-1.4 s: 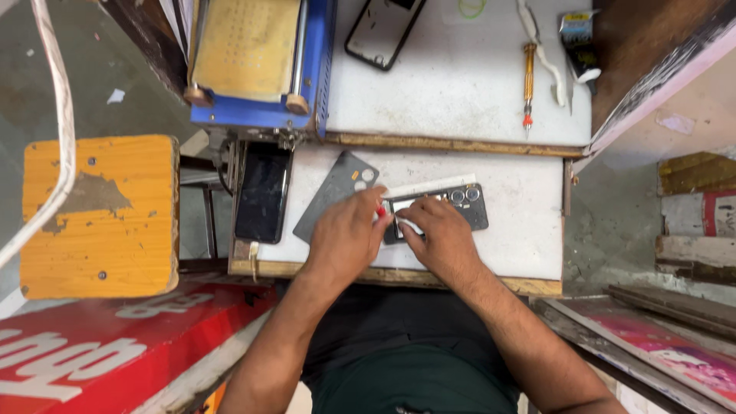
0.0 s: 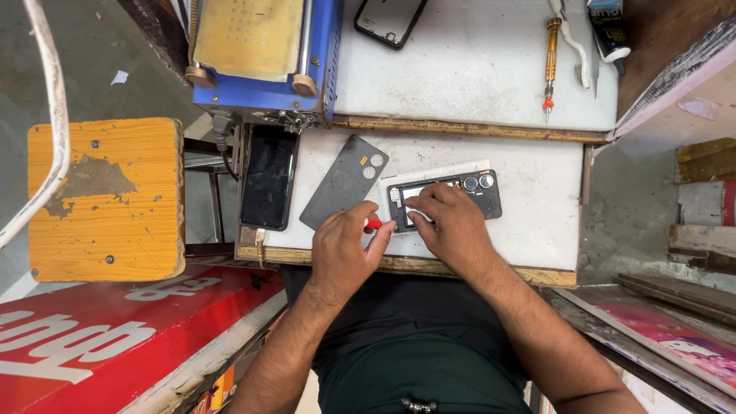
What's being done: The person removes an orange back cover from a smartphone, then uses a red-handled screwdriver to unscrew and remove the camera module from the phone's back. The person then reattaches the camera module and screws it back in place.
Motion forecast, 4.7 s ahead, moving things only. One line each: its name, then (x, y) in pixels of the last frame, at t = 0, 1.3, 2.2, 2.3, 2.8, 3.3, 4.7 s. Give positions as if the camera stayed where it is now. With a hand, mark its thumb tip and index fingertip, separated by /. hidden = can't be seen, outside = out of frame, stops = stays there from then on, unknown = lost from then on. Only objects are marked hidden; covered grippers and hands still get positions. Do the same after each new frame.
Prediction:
red-handled screwdriver: (373, 224) hidden hidden hidden hidden (370, 220) (348, 227)
left hand: (393, 226)/(374, 205) (392, 243)/(418, 230) (399, 229)/(393, 218) (388, 234)/(404, 222) (401, 231)/(408, 212) (386, 218)/(369, 202) (366, 225)/(346, 213)
right hand: (413, 214)/(410, 203) (412, 223)/(411, 204) (407, 234)/(405, 220) (409, 233)/(407, 220) (408, 231)/(404, 212) (390, 223)/(390, 214) (409, 236)/(401, 221)

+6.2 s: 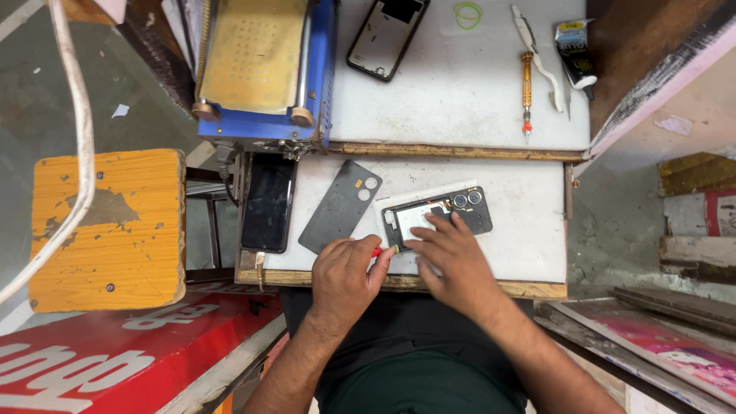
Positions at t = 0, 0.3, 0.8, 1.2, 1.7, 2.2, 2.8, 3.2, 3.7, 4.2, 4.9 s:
red-handled screwdriver: (378, 252) (384, 246) hidden hidden hidden hidden (351, 236) (321, 241) (330, 246) (321, 250) (331, 245)
left hand: (392, 251)/(377, 239) (395, 247)/(385, 231) (403, 251)/(399, 234) (390, 255)/(400, 233) (398, 250)/(405, 233) (398, 259)/(407, 239) (371, 233)/(355, 212) (341, 235)/(318, 218) (348, 242)/(328, 225) (339, 247)/(320, 230) (349, 242)/(330, 224)
right hand: (421, 260)/(409, 243) (409, 254)/(407, 237) (411, 254)/(409, 237) (409, 253)/(408, 236) (410, 251)/(410, 235) (411, 252)/(410, 237) (406, 252)/(405, 237) (407, 255)/(405, 248) (404, 252)/(406, 244) (406, 249)/(405, 239) (407, 246)/(406, 239)

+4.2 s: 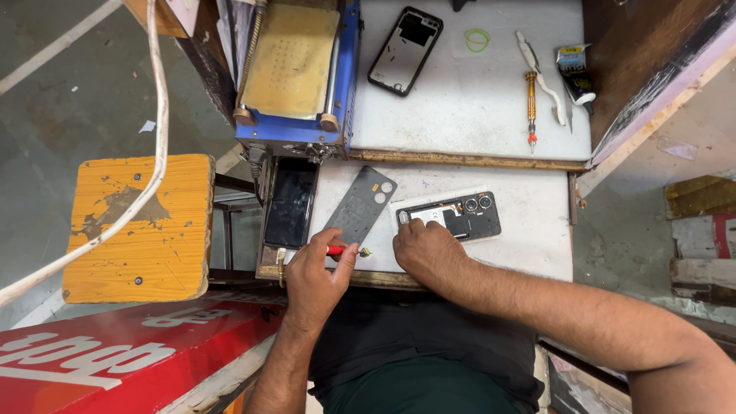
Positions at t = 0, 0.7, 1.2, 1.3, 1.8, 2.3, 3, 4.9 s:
red-handled screwdriver: (338, 250) (347, 246) (352, 236) (353, 238) (347, 243) (365, 240) hidden (459, 231)
left hand: (355, 247)/(338, 230) (364, 243)/(347, 226) (370, 235)/(352, 219) (368, 236)/(351, 219) (362, 240)/(345, 224) (381, 240)/(366, 220) (398, 240)/(405, 224) (463, 237)/(466, 214)
right hand: (418, 254)/(417, 244) (419, 252)/(417, 245) (425, 253)/(419, 238) (419, 254)/(415, 236) (370, 217)/(368, 210) (479, 218)/(483, 192) (453, 254)/(461, 200) (462, 357)/(462, 376)

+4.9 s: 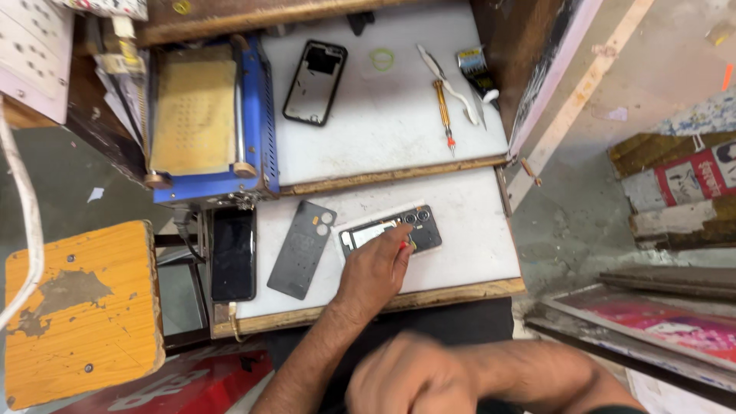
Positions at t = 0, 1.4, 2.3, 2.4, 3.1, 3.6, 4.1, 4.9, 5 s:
red-handled screwdriver: (404, 245) hidden hidden hidden hidden hidden hidden (397, 227) (404, 227)
left hand: (409, 249)/(405, 227) (419, 248)/(432, 227) (428, 247)/(431, 224) (426, 246)/(436, 225) (420, 243)/(422, 225) (419, 245)/(423, 227) (424, 241)/(416, 227) (406, 229)/(397, 211) (406, 232)/(407, 212)
right hand: (413, 378)/(413, 398) (430, 248)/(427, 234) (442, 245)/(432, 232) (440, 247)/(432, 232) (432, 247)/(428, 233) stops

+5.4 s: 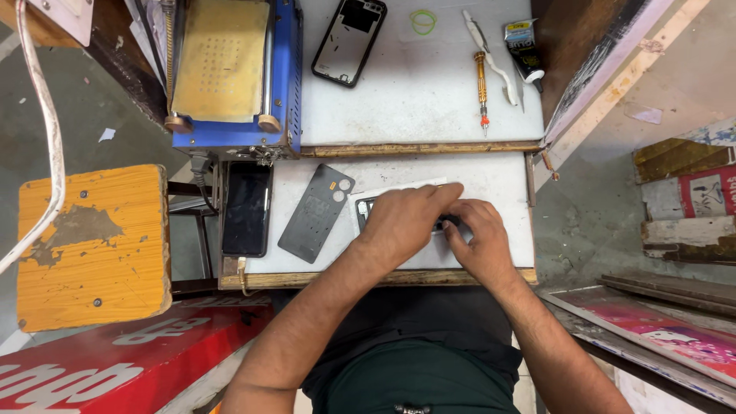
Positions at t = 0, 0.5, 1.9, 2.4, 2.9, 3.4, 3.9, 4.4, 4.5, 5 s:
red-handled screwdriver: hidden hidden (410, 186) hidden hidden hidden hidden (412, 173) (409, 176) (422, 207)
left hand: (437, 210)/(448, 186) (439, 208)/(447, 187) (421, 190)/(413, 162) (424, 189)/(431, 166) (428, 187)/(437, 163) (432, 187)/(438, 163) (432, 184)/(436, 163) (432, 179)/(417, 157) (429, 181)/(414, 159) (439, 212)/(428, 186)
right hand: (448, 226)/(447, 209) (447, 226)/(447, 206) (447, 225)/(447, 208) (444, 226)/(444, 209) (445, 226)/(445, 210) (444, 225)/(444, 210) (444, 224)/(443, 211) (443, 226)/(444, 211) (444, 225)/(444, 210) (465, 213)/(460, 197)

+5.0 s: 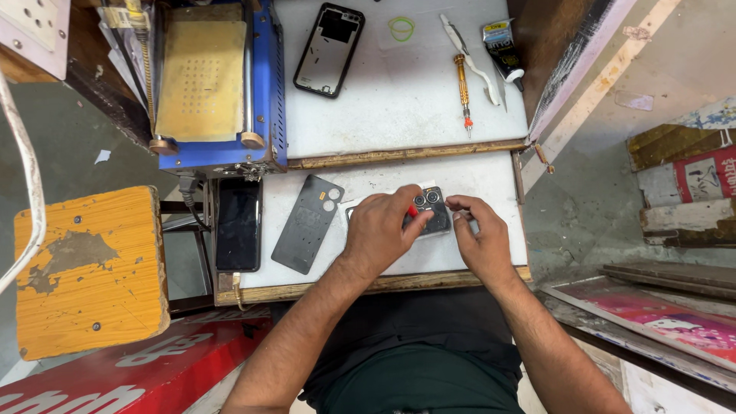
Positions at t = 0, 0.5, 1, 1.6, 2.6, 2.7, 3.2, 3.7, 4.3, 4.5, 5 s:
left hand: (429, 215)/(417, 191) (437, 227)/(435, 205) (439, 230)/(450, 216) (437, 224)/(444, 209) (436, 219)/(422, 202) (435, 220)/(421, 202) (439, 234)/(451, 218) (448, 224)/(432, 205) (439, 228)/(450, 207) (440, 231)/(444, 207) (428, 216)/(418, 197)
right hand: (457, 215)/(451, 199) (454, 217)/(446, 202) (452, 223)/(447, 206) (448, 224)/(445, 211) (447, 221)/(441, 210) (446, 221)/(440, 211) (448, 227)/(442, 212) (448, 223)/(442, 211) stops

